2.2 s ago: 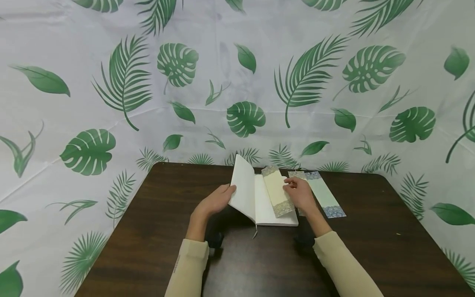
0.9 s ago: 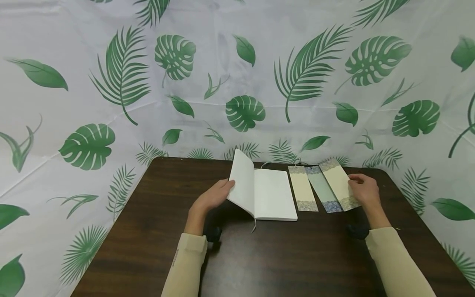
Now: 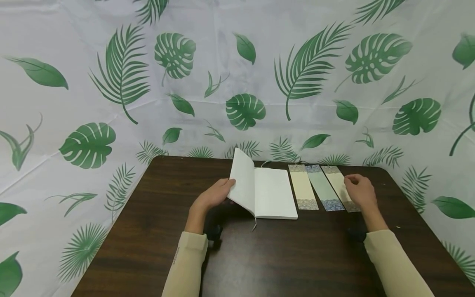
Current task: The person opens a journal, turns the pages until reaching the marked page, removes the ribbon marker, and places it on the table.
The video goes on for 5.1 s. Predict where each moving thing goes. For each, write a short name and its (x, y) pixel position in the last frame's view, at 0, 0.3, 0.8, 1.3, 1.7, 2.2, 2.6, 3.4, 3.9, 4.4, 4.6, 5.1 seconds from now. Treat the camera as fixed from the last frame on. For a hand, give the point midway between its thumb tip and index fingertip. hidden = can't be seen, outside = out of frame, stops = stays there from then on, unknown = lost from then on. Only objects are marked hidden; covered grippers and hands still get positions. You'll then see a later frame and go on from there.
right hand: (349, 177) (322, 176) (277, 195) (259, 204) (269, 209) (274, 209) (278, 210) (279, 208) (279, 187) (256, 197) (252, 201) (257, 204)

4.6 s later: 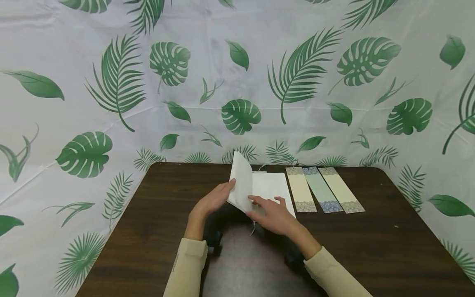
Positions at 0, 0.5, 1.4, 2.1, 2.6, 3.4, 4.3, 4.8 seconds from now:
right hand: (249, 204) (255, 207) (276, 209) (287, 202) (275, 198) (251, 205) (260, 211) (270, 210)

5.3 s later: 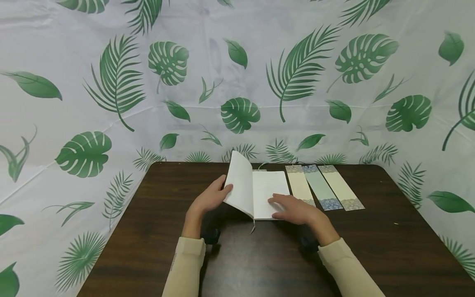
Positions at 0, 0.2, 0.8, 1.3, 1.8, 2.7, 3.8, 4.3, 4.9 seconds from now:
right hand: (272, 209) (272, 210) (277, 208) (277, 209) (283, 211) (288, 199) (247, 209) (257, 207) (272, 209)

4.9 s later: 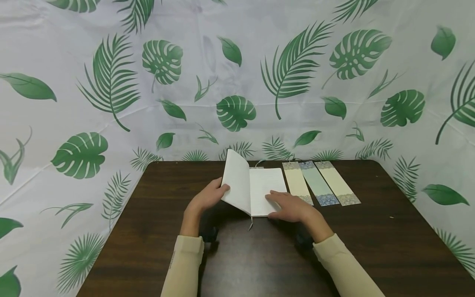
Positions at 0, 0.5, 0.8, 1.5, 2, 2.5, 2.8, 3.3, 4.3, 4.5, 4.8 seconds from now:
right hand: (269, 206) (274, 204) (278, 198) (268, 180) (244, 200) (242, 204) (249, 202) (261, 207) (268, 207) (269, 208) (272, 207)

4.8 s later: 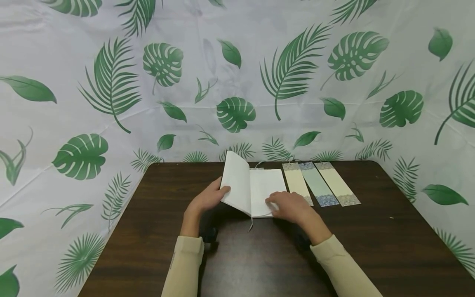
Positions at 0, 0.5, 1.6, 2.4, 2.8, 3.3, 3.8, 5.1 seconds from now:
cream bookmark with patterned ends: hidden hidden (259, 186) (259, 186) (259, 190) (258, 189) (258, 188) (341, 171)
right hand: (271, 207) (273, 197) (246, 199) (246, 203) (266, 194) (268, 197) (267, 185) (355, 168)

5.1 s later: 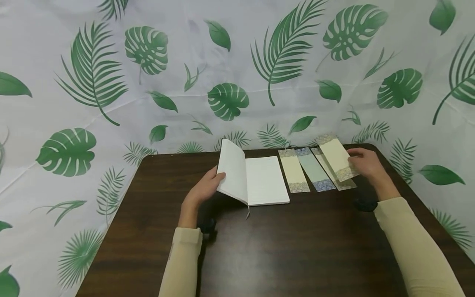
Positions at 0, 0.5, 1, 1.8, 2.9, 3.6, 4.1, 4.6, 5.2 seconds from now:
cream bookmark with patterned ends: (337, 158) (354, 163) (352, 165) stops
right hand: (352, 154) (371, 159) (370, 157) (293, 156) (263, 197) (277, 195) (277, 169) (253, 187) (248, 194)

